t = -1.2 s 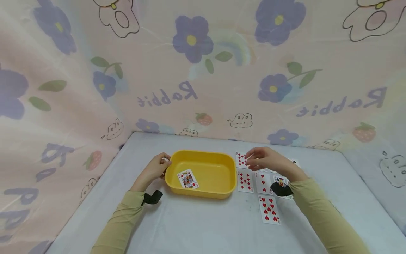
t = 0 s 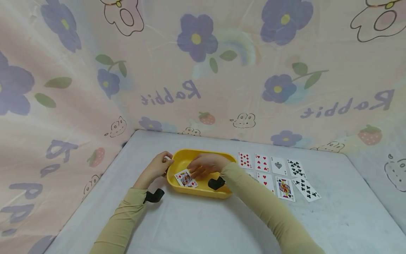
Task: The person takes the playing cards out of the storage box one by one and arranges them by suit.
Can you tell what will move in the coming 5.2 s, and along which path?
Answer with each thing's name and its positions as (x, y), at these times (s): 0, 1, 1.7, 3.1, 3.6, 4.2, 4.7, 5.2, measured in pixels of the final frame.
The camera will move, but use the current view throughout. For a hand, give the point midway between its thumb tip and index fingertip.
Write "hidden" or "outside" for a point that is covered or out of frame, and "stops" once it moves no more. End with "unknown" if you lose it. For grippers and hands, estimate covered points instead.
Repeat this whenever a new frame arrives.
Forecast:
queen of diamonds card: (186, 179) (192, 180) (203, 175) (252, 213) (251, 211) (250, 208) stops
right hand: (190, 169) (194, 175) (206, 169) (262, 220) stops

